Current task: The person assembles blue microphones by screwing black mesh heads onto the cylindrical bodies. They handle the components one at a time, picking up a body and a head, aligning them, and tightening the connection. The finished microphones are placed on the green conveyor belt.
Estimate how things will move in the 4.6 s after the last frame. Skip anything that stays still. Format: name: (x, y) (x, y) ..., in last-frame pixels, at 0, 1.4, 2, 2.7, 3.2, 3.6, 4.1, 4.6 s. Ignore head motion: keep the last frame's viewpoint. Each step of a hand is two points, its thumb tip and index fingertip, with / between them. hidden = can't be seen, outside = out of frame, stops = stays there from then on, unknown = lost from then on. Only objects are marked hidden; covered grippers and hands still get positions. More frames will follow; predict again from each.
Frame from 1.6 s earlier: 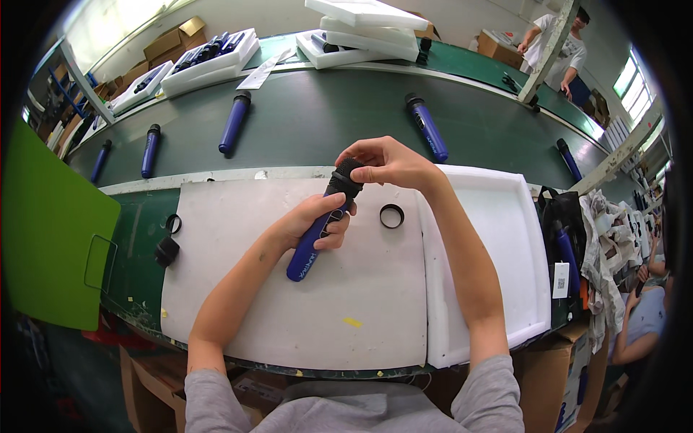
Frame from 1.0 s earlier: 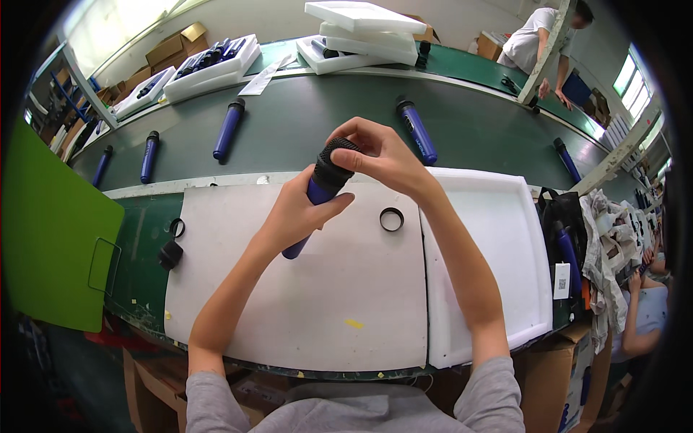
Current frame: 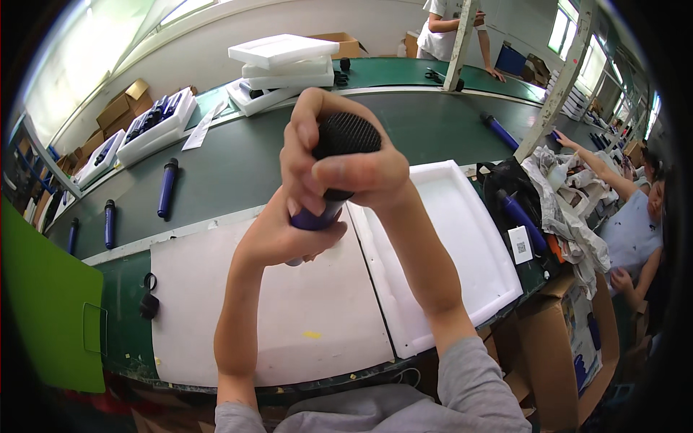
blue microphone body: (311, 220) (300, 193) (303, 229) (300, 202) (318, 242) (300, 206) (312, 248) (306, 215)
black mesh microphone head: (345, 143) (310, 137) (290, 169) (307, 140) (313, 164) (317, 142) (310, 171) (320, 150)
left hand: (341, 229)/(326, 217) (333, 192)/(317, 172) (318, 246)/(308, 239) (333, 207)/(325, 202) (330, 263)/(334, 254) (332, 215)/(325, 202) (333, 267)/(330, 254) (344, 214)/(332, 193)
right hand: (321, 172)/(306, 134) (267, 143)/(269, 121) (260, 201)/(246, 177) (265, 151)/(273, 125) (289, 192)/(254, 157) (269, 149)/(275, 114) (276, 214)/(265, 174) (270, 162)/(274, 130)

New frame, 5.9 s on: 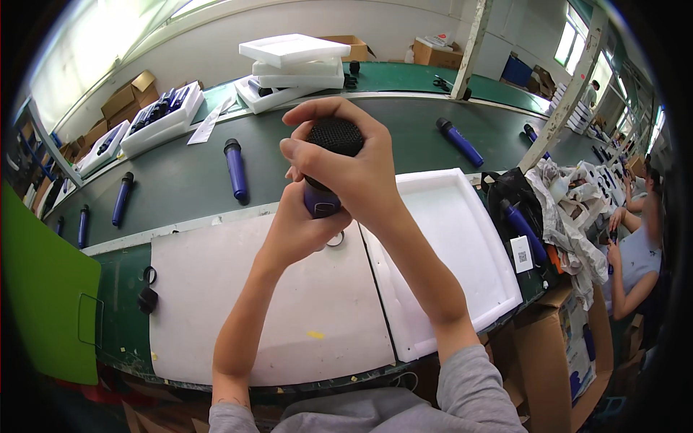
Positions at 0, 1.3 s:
blue microphone body: (322, 202) (324, 234)
left hand: (352, 214)/(343, 204) (357, 236)/(343, 233)
right hand: (287, 153)/(291, 120) (307, 143)/(301, 132)

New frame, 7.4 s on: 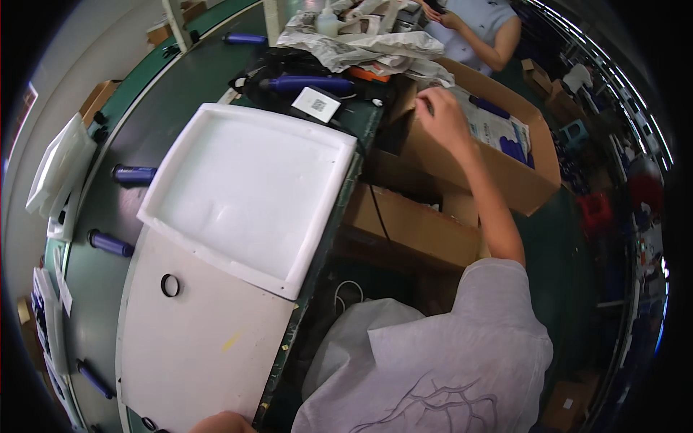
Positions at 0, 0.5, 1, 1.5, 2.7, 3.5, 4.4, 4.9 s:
black mesh microphone head: hidden hidden hidden hidden outside outside (141, 366) (174, 342)
blue microphone body: hidden hidden hidden hidden (269, 180) (269, 211) (205, 298) (185, 309)
bunch of blue microphone bodies: (512, 149) (512, 149) (512, 149) (500, 141) (279, 153) (240, 193) (190, 221) (190, 221)
right hand: (419, 101)/(421, 100) (508, 158)/(512, 152) (518, 139)/(508, 142) (502, 156)/(507, 148) (313, 179)/(250, 146) (286, 204)/(242, 184) (234, 306)/(217, 324) (207, 319)/(207, 329)

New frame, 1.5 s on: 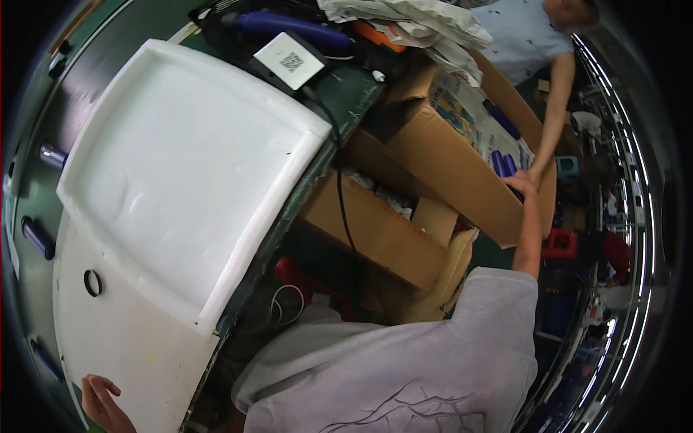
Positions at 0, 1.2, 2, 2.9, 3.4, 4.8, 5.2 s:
black mesh microphone head: hidden (102, 413) (102, 413) (73, 368) (99, 335) (37, 319) (24, 288)
black plastic ring: (93, 284) (93, 284) (93, 284) (93, 284) (93, 284) (77, 268) (81, 272)
blue microphone body: hidden (189, 182) (195, 210) (112, 348) (101, 318) (91, 313) (98, 318)
bunch of blue microphone bodies: (504, 166) (209, 146) (163, 177) (76, 265) stops
left hand: (87, 371)/(105, 387) (106, 373)/(109, 379) (102, 393)/(85, 394) (61, 372)/(66, 343) (86, 311)/(90, 303) unknown
right hand: (500, 182)/(507, 174) (255, 194)/(165, 127) (218, 205)/(161, 171) (144, 357)/(129, 380) (125, 331)/(125, 346) (126, 346)/(127, 351) (132, 349)/(133, 352)

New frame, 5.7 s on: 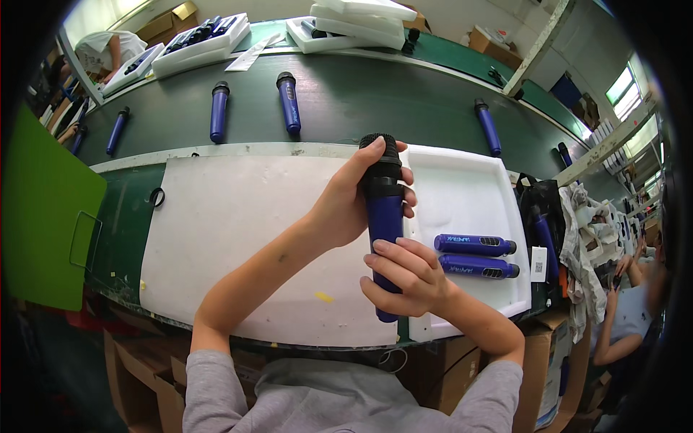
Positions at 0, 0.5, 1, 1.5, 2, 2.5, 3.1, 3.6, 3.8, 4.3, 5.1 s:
black mesh microphone head: (380, 159) (332, 128) (405, 167) (371, 181) (372, 188) (377, 176) (371, 189) (369, 186) (364, 186) (353, 185) (364, 189)
black plastic ring: (384, 191) (353, 155) (367, 184) (383, 218) (387, 231) (400, 221) (393, 228) (386, 234) (384, 231) (377, 226) (385, 229)
blue microphone body: (387, 247) (378, 207) (402, 233) (389, 243) (392, 255) (405, 242) (396, 254) (393, 259) (391, 256) (388, 252) (393, 255)
left hand: (382, 141)/(402, 150) (340, 108)/(349, 111) (420, 191)/(428, 141) (408, 172)/(405, 147) (413, 186)/(409, 170) (407, 180)/(394, 128) (411, 190)/(403, 175) (409, 192)/(401, 176) (402, 179)/(396, 171) (384, 166)/(379, 165) (398, 178)/(391, 174)
right hand: (374, 278)/(370, 283) (376, 255)/(398, 204) (371, 262)/(386, 262) (362, 269)/(380, 268) (364, 285)/(387, 283) (375, 262)/(385, 256) (369, 281)/(387, 284) (365, 296)/(390, 291) (366, 295)/(389, 289) (367, 287)/(387, 286) (371, 293)/(390, 286)

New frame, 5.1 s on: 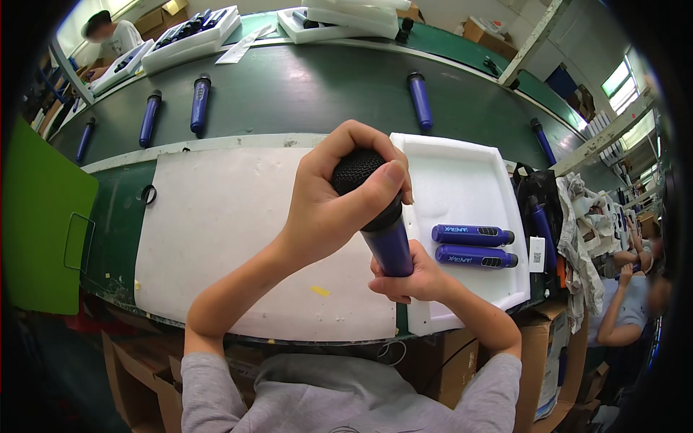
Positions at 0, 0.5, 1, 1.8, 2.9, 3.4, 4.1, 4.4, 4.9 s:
black mesh microphone head: (363, 179) (381, 173) (373, 184) (352, 175) (349, 166) (352, 163) (350, 169) (359, 179) (356, 172)
black plastic ring: (382, 221) hidden hidden (373, 213) (367, 197) (369, 193) (368, 198) (364, 217) (367, 208)
blue microphone body: (391, 247) (399, 241) (392, 260) (387, 236) (381, 225) (386, 222) (385, 224) (378, 253) (375, 242)
left hand: (396, 168)/(389, 164) (417, 195)/(399, 101) (414, 198)/(414, 127) (394, 156)/(377, 128) (377, 127)/(367, 131) (383, 126)/(373, 125) (383, 125)/(375, 129) (399, 156)/(392, 158) (390, 134)/(386, 144)
right hand: (369, 287)/(388, 279) (372, 275)/(391, 274) (373, 306)/(392, 296) (370, 252)/(382, 246) (372, 241)/(385, 229) (375, 243)/(383, 229) (380, 246)/(388, 229) (368, 303)/(366, 291) (363, 280)/(357, 264)

